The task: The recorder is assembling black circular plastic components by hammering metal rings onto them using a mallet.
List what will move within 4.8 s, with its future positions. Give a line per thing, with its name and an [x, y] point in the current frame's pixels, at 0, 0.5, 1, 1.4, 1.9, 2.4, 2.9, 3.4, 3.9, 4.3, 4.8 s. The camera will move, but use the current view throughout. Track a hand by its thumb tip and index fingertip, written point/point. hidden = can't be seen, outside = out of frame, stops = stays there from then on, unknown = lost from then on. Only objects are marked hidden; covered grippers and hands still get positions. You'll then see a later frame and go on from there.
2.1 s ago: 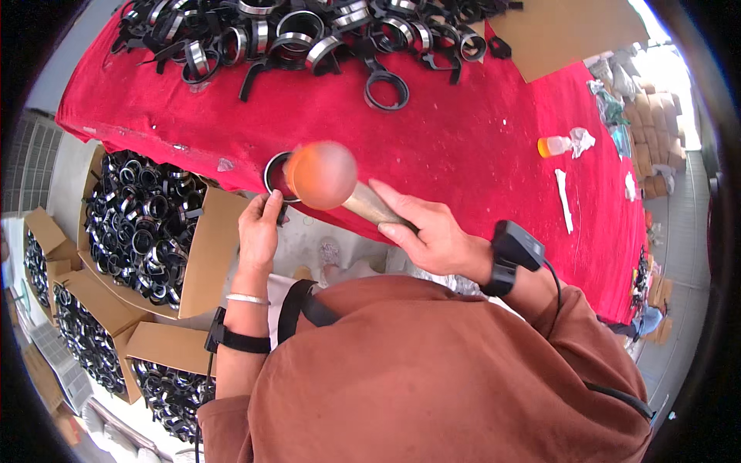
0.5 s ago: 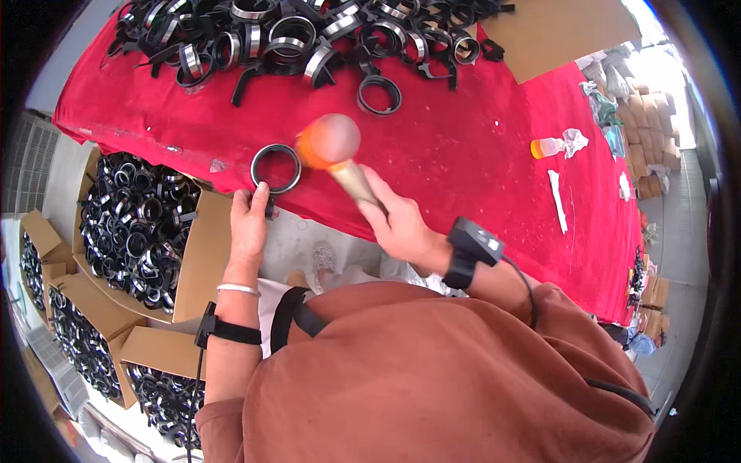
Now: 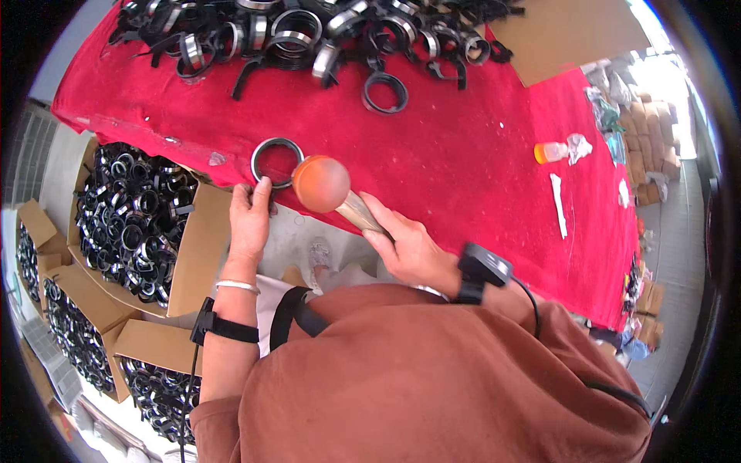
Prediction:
orange mallet with wooden handle: [342, 200] [347, 162] [262, 144] [292, 118] [347, 132] [399, 189] [406, 192] [403, 193] [368, 180] [293, 190] [236, 107]
black plastic holder with metal ring: [278, 163] [275, 160] [277, 165] [278, 162] [273, 161] [191, 204] hidden hidden hidden hidden hidden
black plastic holder with metal ring: [288, 46] [288, 46] [288, 46] [288, 46] [288, 46] [288, 46] [282, 50] [254, 136] [253, 153] [254, 157] [260, 166]
left hand: [265, 179]/[264, 193] [259, 196]/[267, 200] [258, 193]/[266, 203] [258, 195]/[266, 204] [253, 198]/[263, 208] [183, 243]/[191, 242] [238, 88]/[219, 80] [243, 189]/[222, 171] [243, 168]/[256, 190] [244, 171]/[255, 195] [250, 175]/[256, 194]
right hand: [368, 231]/[363, 189] [371, 216]/[369, 187] [294, 178]/[285, 150] [314, 145]/[307, 133] [361, 196]/[355, 159] [414, 230]/[412, 203] [419, 228]/[418, 208] [415, 231]/[417, 209] [371, 241]/[391, 198] [313, 250]/[322, 195] [267, 175]/[275, 118]

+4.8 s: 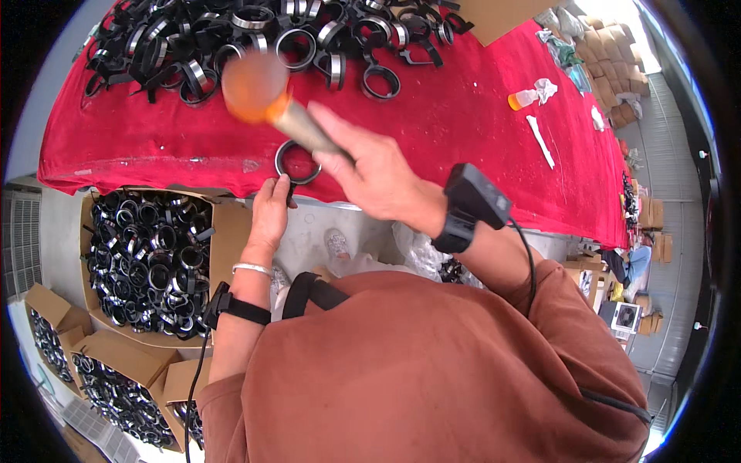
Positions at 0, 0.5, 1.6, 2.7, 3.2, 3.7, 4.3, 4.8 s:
orange mallet with wooden handle: [284, 110] [323, 93] [359, 194] [298, 146] [344, 189] [295, 104] [328, 118] [378, 160]
left hand: [283, 175]/[290, 192] [284, 176]/[290, 188] [286, 171]/[290, 189] [290, 183]/[292, 191] [292, 184]/[295, 191] [290, 182]/[292, 191] [287, 183]/[289, 191] [275, 201]/[276, 207]
right hand: [325, 161]/[321, 114] [352, 148]/[354, 101] [376, 229]/[382, 190] [326, 178]/[324, 141] [371, 230]/[371, 189] [327, 162]/[325, 113] [344, 142]/[346, 119] [391, 194]/[391, 171]

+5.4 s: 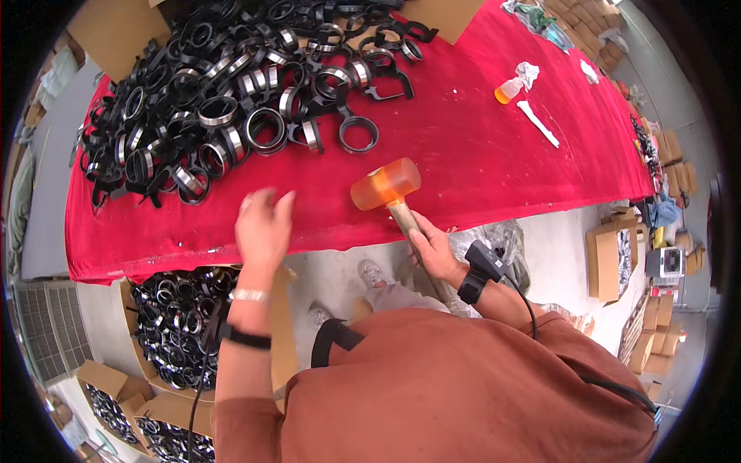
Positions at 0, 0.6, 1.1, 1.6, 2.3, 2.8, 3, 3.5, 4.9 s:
orange mallet with wooden handle: [396, 204] [404, 150] [318, 104] [384, 198] [401, 143] [346, 260] [314, 216] [280, 168] [346, 236]
black plastic holder with metal ring: [310, 135] [298, 139] [273, 167] [277, 232] [291, 231] [293, 225] [294, 226] [292, 230] [295, 218]
black plastic ring holder with bracket: [358, 134] [358, 134] [358, 134] [358, 134] [431, 101] stops
left hand: [286, 197]/[272, 192] [284, 112]/[285, 125] [271, 195]/[275, 182] [271, 248]/[288, 260] [281, 246]/[294, 254] [281, 237]/[297, 248] [285, 241]/[301, 252] [284, 242]/[297, 254] [282, 236]/[293, 241]
right hand: [410, 233]/[406, 213] [384, 207]/[400, 185] [294, 176]/[307, 148] [389, 237]/[397, 233] [405, 180]/[406, 182] [374, 285]/[366, 249] [352, 265]/[339, 216] [316, 223]/[311, 166] [373, 267]/[367, 232]

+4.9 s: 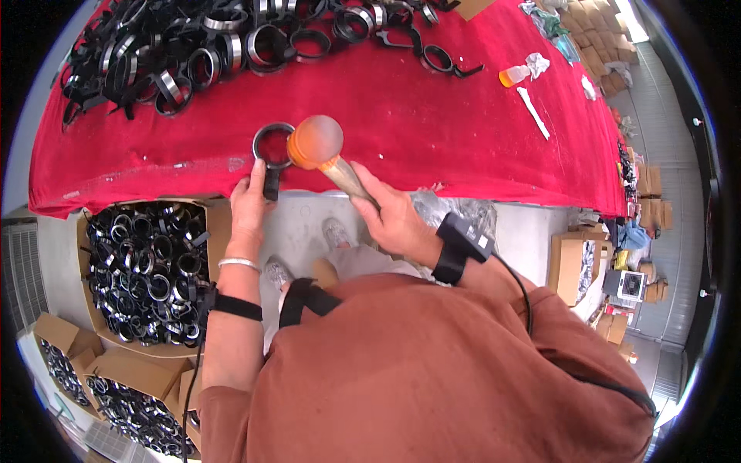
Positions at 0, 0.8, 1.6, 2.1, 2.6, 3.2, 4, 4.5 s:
orange mallet with wooden handle: [332, 164] [249, 128] [339, 156] [338, 179] [393, 154] [389, 153] [345, 150] [302, 117]
black plastic holder with metal ring: [232, 52] [232, 52] [232, 52] [232, 52] [232, 52] [274, 44] [260, 164] [258, 160]
black plastic ring holder: [310, 44] [310, 44] [310, 44] [310, 44] [310, 44] [327, 37] [314, 80] [320, 80]
black plastic holder with metal ring: [267, 47] [267, 47] [267, 47] [267, 47] [267, 47] [299, 63] [264, 37] [264, 37]
left hand: [257, 163]/[267, 174] [273, 186]/[279, 196] [271, 185]/[278, 195] [271, 185]/[276, 196] [164, 244]/[149, 233] [283, 53]/[283, 50] [240, 216]/[248, 214] [249, 174]/[262, 189]
right hand: [356, 203]/[356, 163] [293, 162]/[282, 123] [354, 201]/[354, 153] [362, 214]/[363, 177] [405, 190]/[404, 168] [400, 187]/[399, 167] [362, 190]/[359, 161] [317, 141]/[308, 131]

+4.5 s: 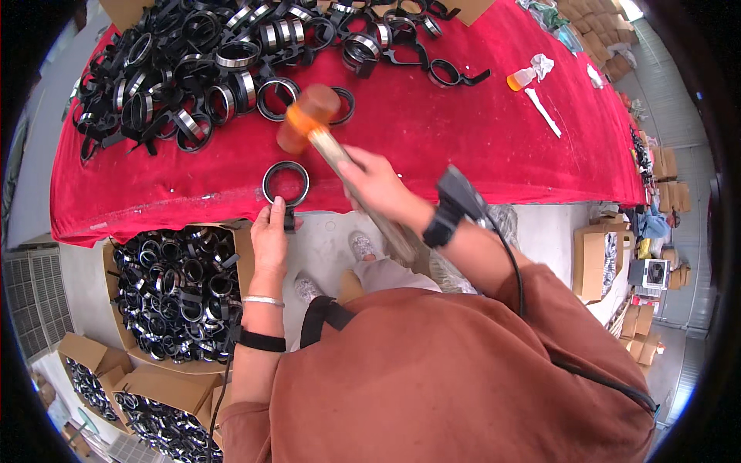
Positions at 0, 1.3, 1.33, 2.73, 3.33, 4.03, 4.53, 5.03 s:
orange mallet with wooden handle: [324, 141] [362, 198] [365, 201] [283, 114] [360, 182] [358, 177] [304, 201] [282, 158]
black plastic holder with metal ring: [285, 184] [291, 172] [294, 175] [293, 179] [296, 174] [289, 173] [294, 167] [296, 174]
black plastic ring holder: [338, 105] [341, 84] stops
left hand: [278, 198]/[290, 211] [286, 190]/[294, 206] [287, 190]/[295, 206] [283, 190]/[289, 203] [282, 185]/[290, 198] [288, 209]/[298, 211] [291, 204]/[299, 207] [294, 206]/[301, 211]
right hand: [341, 164]/[330, 154] [394, 235]/[390, 200] [394, 234]/[390, 198] [319, 159]/[320, 145] [374, 210]/[379, 190] [370, 215]/[369, 182] [331, 216]/[326, 191] [304, 173]/[304, 158]

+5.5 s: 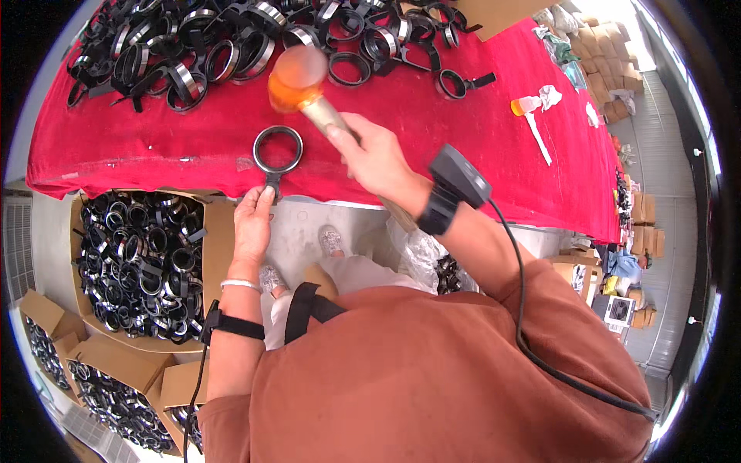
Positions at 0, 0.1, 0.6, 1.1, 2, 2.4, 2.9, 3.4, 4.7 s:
orange mallet with wooden handle: [317, 106] [351, 87] [337, 183] [386, 168] [384, 167] [352, 94] [351, 109] [351, 156] [302, 124]
black plastic holder with metal ring: [278, 149] [277, 149] [278, 146] [152, 245] hidden hidden hidden hidden hidden
black plastic holder with metal ring: [267, 13] [267, 13] [267, 13] [267, 13] outside [309, 158] [262, 159] [254, 153] [266, 155]
left hand: [271, 192]/[278, 197] [270, 188]/[277, 193] [271, 186]/[278, 191] [160, 281]/[160, 275] [195, 8]/[193, 12] [288, 160]/[275, 146] [238, 184]/[266, 203] [240, 168]/[251, 182] [245, 167]/[255, 177]
right hand: [333, 134]/[335, 124] [354, 138]/[352, 123] [358, 207]/[356, 184] [394, 197]/[386, 188] [383, 199]/[382, 193] [328, 165]/[346, 132] [339, 177]/[345, 153] [362, 196]/[364, 172] [327, 158]/[329, 123]

